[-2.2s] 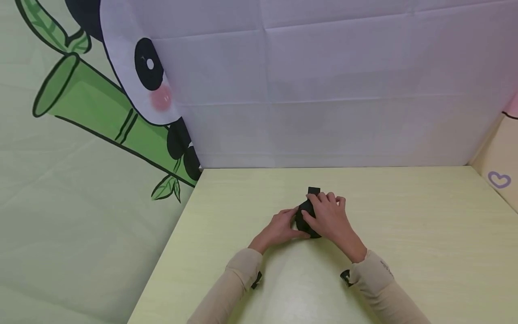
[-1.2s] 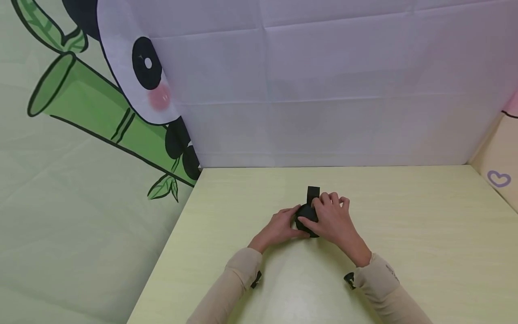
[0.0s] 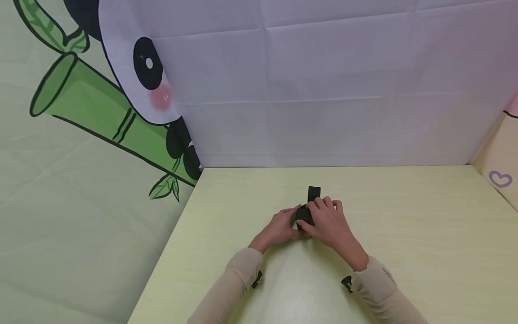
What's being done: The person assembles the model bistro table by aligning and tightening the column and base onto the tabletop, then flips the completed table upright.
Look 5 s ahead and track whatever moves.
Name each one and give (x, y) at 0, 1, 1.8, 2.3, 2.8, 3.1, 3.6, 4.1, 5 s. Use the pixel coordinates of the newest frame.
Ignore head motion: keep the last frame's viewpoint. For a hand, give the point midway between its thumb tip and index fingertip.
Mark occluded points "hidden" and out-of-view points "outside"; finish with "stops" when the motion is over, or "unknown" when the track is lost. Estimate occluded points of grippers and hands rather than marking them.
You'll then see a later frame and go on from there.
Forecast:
black round model tabletop with legs: (308, 221) (309, 221) (309, 221) (309, 222) (309, 222) (313, 221) (314, 221) (315, 220) (327, 208)
left hand: (297, 217) (297, 221) (299, 222) (299, 223) (299, 222) (299, 223) (298, 222) (300, 221) (308, 205)
right hand: (297, 215) (295, 216) (291, 211) (291, 212) (292, 210) (327, 196) (319, 228) (318, 227) (335, 202)

